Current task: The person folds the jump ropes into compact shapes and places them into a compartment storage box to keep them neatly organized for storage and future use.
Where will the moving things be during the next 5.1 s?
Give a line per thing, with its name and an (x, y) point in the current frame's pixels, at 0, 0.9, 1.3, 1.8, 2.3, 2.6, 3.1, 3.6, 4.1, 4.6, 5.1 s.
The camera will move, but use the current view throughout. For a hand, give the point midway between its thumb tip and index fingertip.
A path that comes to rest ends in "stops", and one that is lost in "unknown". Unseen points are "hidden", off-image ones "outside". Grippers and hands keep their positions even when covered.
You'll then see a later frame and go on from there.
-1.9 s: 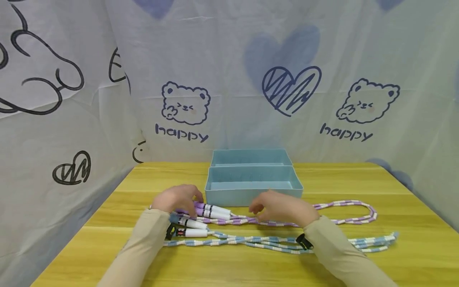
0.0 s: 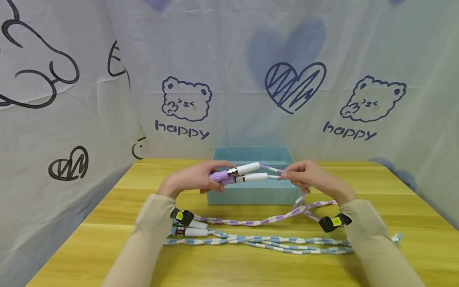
purple and white beaded jump rope: (247, 173) (236, 164) (230, 145) (248, 160) (258, 170) (259, 171) (252, 180) (245, 171) (247, 169) (249, 173) (252, 168)
left hand: (230, 179) (201, 174) (210, 166) (246, 168) (253, 179) (254, 178) (241, 188) (235, 177) (237, 174) (238, 179) (244, 174)
right hand: (278, 178) (313, 156) (314, 157) (268, 166) (256, 169) (256, 171) (262, 175) (253, 184) (261, 180) (270, 178) (254, 184)

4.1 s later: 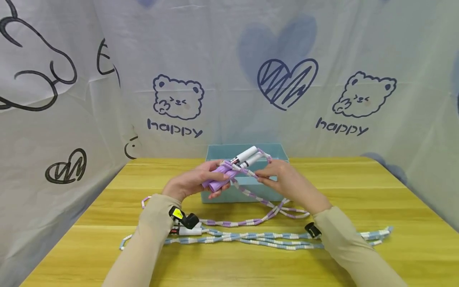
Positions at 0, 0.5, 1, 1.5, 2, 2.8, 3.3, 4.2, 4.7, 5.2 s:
purple and white beaded jump rope: (239, 167) (241, 171) (244, 166) (245, 163) (247, 170) (250, 178) (254, 188) (260, 191) (255, 185) (247, 165)
left hand: (230, 173) (231, 177) (236, 172) (239, 171) (239, 179) (235, 181) (235, 188) (245, 189) (244, 182) (232, 173)
right hand: (254, 178) (263, 176) (247, 182) (245, 193) (239, 192) (283, 173) (298, 157) (289, 163) (292, 161) (285, 171)

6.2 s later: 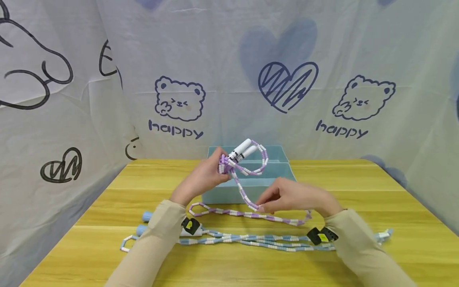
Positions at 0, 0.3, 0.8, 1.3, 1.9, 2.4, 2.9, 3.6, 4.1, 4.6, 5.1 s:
purple and white beaded jump rope: (239, 166) (239, 167) (245, 174) (252, 173) (258, 186) (259, 186) (261, 190) (262, 189) (254, 172) (248, 166) (247, 166)
left hand: (228, 168) (232, 172) (234, 174) (235, 178) (241, 188) (238, 186) (243, 190) (250, 185) (240, 175) (237, 170) (236, 169)
right hand: (254, 206) (240, 202) (249, 182) (276, 165) (295, 166) (301, 152) (305, 148) (293, 164) (286, 172) (283, 185) (270, 202)

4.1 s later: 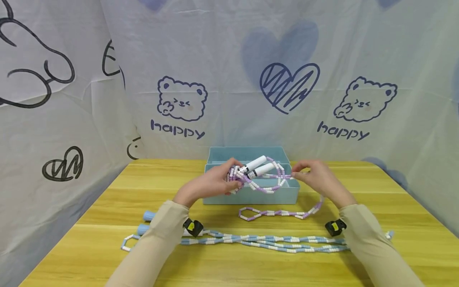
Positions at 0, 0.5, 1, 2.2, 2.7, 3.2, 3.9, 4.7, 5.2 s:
purple and white beaded jump rope: (255, 172) (249, 167) (248, 167) (250, 181) (258, 181) (259, 186) (264, 190) (266, 181) (273, 161)
left hand: (241, 176) (238, 171) (237, 169) (249, 181) (245, 182) (240, 186) (255, 183) (256, 174) (262, 153)
right hand: (287, 173) (284, 186) (270, 203) (249, 182) (268, 167) (279, 155) (284, 166) (285, 150) (274, 151)

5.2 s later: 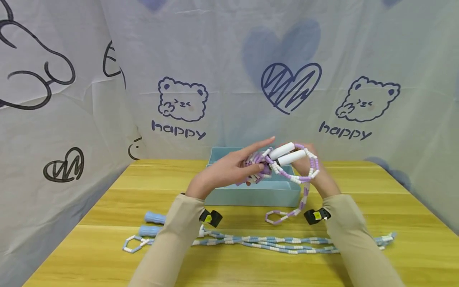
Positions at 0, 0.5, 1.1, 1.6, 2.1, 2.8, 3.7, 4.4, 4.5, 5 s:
purple and white beaded jump rope: (275, 163) (269, 163) (256, 158) (253, 158) (258, 168) (262, 180) (263, 191) (267, 194) (266, 193) (261, 179)
left hand: (264, 155) (260, 156) (246, 153) (245, 156) (261, 169) (262, 177) (253, 190) (261, 192) (258, 189) (252, 176)

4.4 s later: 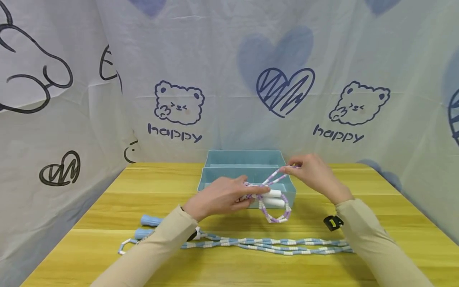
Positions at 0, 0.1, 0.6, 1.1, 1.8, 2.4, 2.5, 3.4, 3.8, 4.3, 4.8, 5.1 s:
purple and white beaded jump rope: (264, 195) (263, 195) (258, 181) (252, 170) (247, 174) (258, 187) (258, 189) (261, 196) (260, 191) (252, 184) stops
left hand: (258, 194) (255, 191) (249, 178) (243, 170) (245, 171) (248, 183) (247, 186) (253, 193) (252, 187) (245, 180) (242, 176) (243, 176)
right hand: (278, 171) (279, 171) (279, 187) (264, 198) (247, 184) (255, 164) (257, 164) (265, 170) (266, 165) (263, 173) stops

